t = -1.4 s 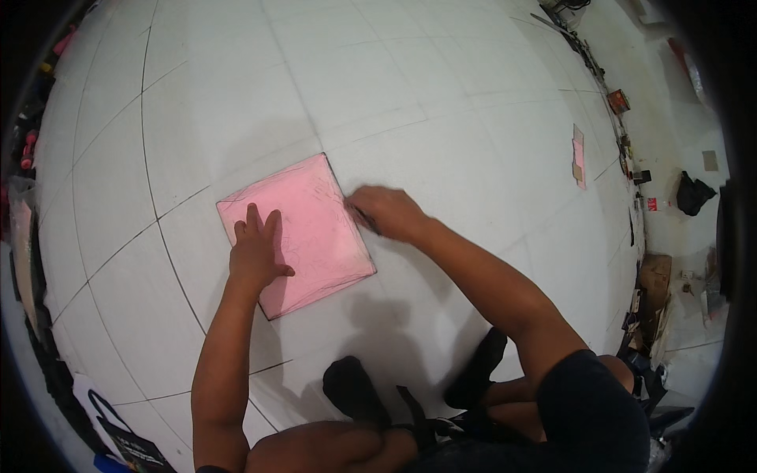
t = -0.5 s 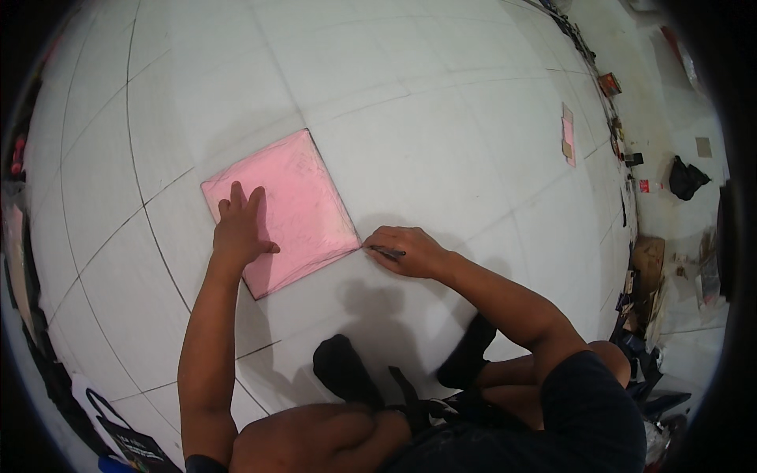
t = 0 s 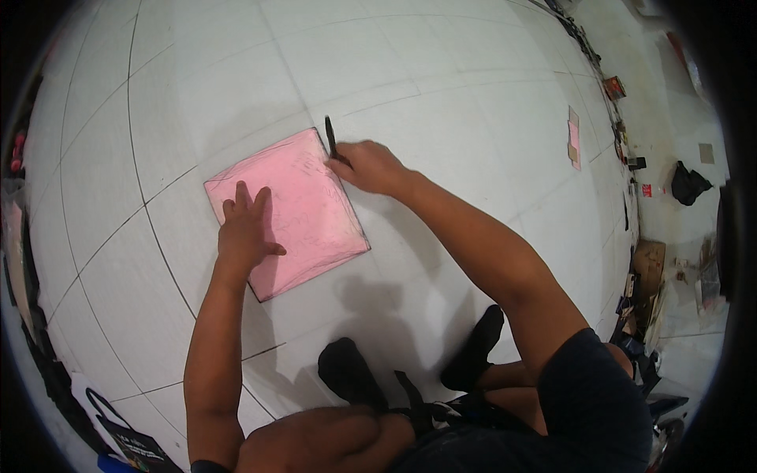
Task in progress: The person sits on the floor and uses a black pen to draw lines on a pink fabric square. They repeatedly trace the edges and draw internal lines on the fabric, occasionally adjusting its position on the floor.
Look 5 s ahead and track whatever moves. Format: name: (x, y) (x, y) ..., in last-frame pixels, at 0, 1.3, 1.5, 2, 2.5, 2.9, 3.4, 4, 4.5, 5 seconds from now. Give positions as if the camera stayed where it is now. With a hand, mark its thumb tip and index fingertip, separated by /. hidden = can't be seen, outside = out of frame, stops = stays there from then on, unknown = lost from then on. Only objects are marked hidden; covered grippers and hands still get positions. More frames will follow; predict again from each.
pink square sheet: (287, 213) (356, 196) (354, 186) (353, 186) (395, 171) (389, 171) stops
black pen: (331, 140) (396, 220) (390, 203) (394, 200) (447, 214) (437, 210) stops
left hand: (276, 256)/(263, 191) (309, 240)/(299, 213) (245, 313)/(232, 284) (297, 283)/(275, 244) (369, 224)/(341, 176) (349, 213)/(332, 174) stops
right hand: (330, 163)/(342, 163) (379, 225)/(393, 198) (374, 212)/(392, 183) (376, 205)/(395, 185) (428, 214)/(443, 200) (421, 206)/(431, 195) (420, 204)/(431, 192) unknown

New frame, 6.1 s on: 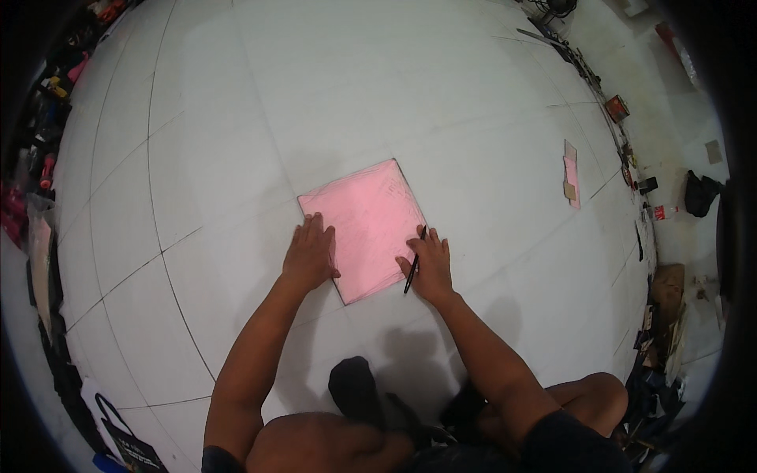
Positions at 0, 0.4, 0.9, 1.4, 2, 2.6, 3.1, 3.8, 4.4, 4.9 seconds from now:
black pen: (415, 260) (393, 304) (383, 306) (375, 306) (410, 284) (469, 258) (374, 306) (430, 186) (414, 182) (460, 269)
left hand: (336, 276)/(330, 228) (337, 278)/(329, 228) (336, 277)/(328, 227) (336, 288)/(327, 227) (335, 291)/(326, 229) (333, 293)/(325, 230) stops
right hand: (403, 259)/(412, 243) (378, 293)/(379, 282) (363, 305)/(365, 301) (357, 308)/(358, 305) (388, 290)/(392, 289) (452, 256)/(452, 258) (384, 302)/(387, 288) (414, 184)/(414, 182) (404, 180)/(402, 175) (449, 270)/(446, 263)

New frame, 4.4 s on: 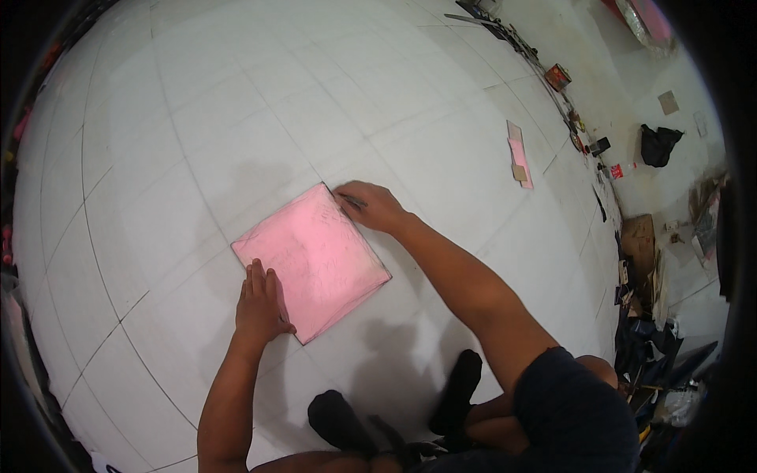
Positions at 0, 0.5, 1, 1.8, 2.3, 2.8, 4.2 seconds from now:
pink square sheet: (311, 263) (311, 263) (311, 263) (311, 263) (359, 218) (427, 189) (385, 210)
black pen: (350, 201) (414, 281) (373, 225) (343, 269) (366, 253) (434, 169) (431, 225)
left hand: (292, 331)/(266, 271) (290, 331)/(266, 268) (292, 331)/(268, 268) (312, 324)/(289, 269) (290, 318)/(260, 294) (260, 306)/(240, 271) (370, 262)/(340, 219)
right hand: (339, 201)/(337, 196) (403, 284)/(399, 278) (370, 246)/(377, 241) (323, 262)/(320, 248) (356, 272)/(347, 242) (428, 184)/(422, 167) (414, 236)/(418, 213)

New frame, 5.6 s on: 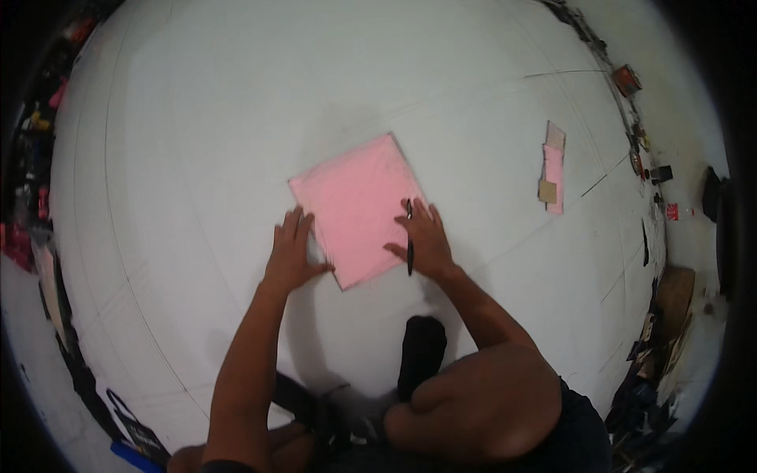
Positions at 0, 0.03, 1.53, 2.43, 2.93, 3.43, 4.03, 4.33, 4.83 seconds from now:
black pen: (409, 238) (409, 238) (372, 286) (427, 255) (465, 240) (381, 280) (427, 158) (406, 134) (422, 207)
right hand: (388, 245)/(399, 220) (386, 245)/(398, 220) (354, 290)/(353, 284) (407, 262)/(408, 259) (446, 240)/(448, 237) (393, 276)/(395, 270) (409, 156)/(407, 155) (395, 138)/(392, 134) (422, 204)/(418, 197)

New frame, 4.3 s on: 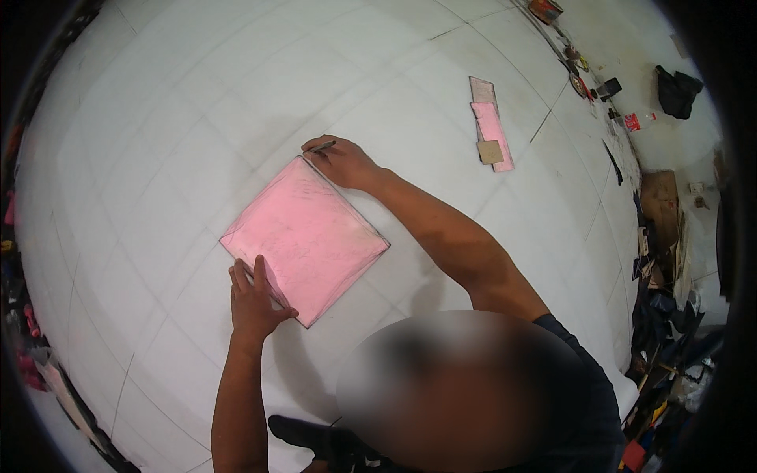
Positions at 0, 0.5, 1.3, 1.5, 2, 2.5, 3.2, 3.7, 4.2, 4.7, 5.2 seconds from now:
pink square sheet: (304, 241) (304, 241) (304, 241) (304, 241) (304, 241) (304, 241) (304, 241) (304, 241) (304, 241) (304, 241) (384, 194)
black pen: (319, 148) (360, 217) (314, 168) (321, 157) (478, 162) (484, 162) (483, 165) (480, 156) (514, 180) (464, 174) (434, 180)
bright pink strip: (492, 135) (492, 135) (492, 135) (492, 135) (492, 135) (493, 138) (494, 142) (499, 150) stops
right hand: (308, 157)/(306, 153) (358, 215)/(352, 209) (325, 188)/(335, 187) (309, 161)/(310, 159) (463, 156)/(473, 142) (474, 156)/(487, 144) (474, 157)/(483, 148) (475, 158)/(484, 148) (503, 194)/(508, 177) (452, 182)/(448, 162) (422, 187)/(421, 168)

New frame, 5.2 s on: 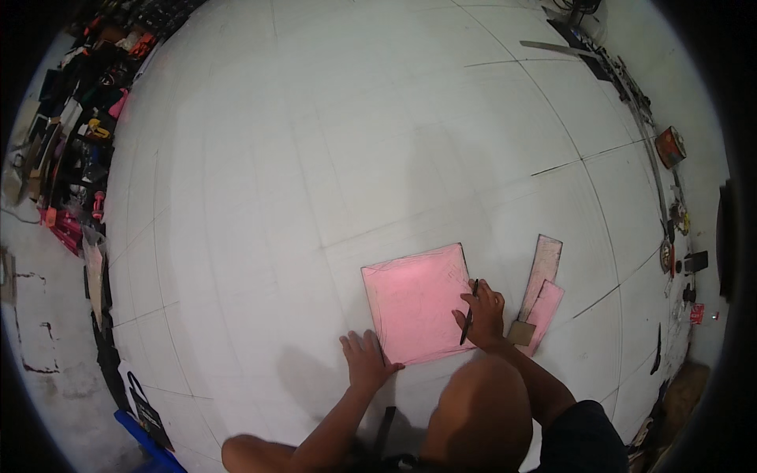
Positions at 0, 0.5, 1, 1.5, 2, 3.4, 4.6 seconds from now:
pink square sheet: (421, 304) (422, 302) (423, 306) (429, 294) stops
black pen: (468, 312) (473, 303) (477, 337) (474, 320) stops
left hand: (402, 364)/(368, 334) (403, 361)/(365, 326) (399, 346)/(378, 318) (396, 324)/(382, 291) (389, 321)/(375, 282) (389, 332)/(375, 281) (390, 338)/(383, 279)
right hand: (456, 313)/(464, 296) (459, 305)/(467, 289) (464, 338)/(470, 321) (463, 320)/(468, 303) (458, 316)/(464, 297) stops

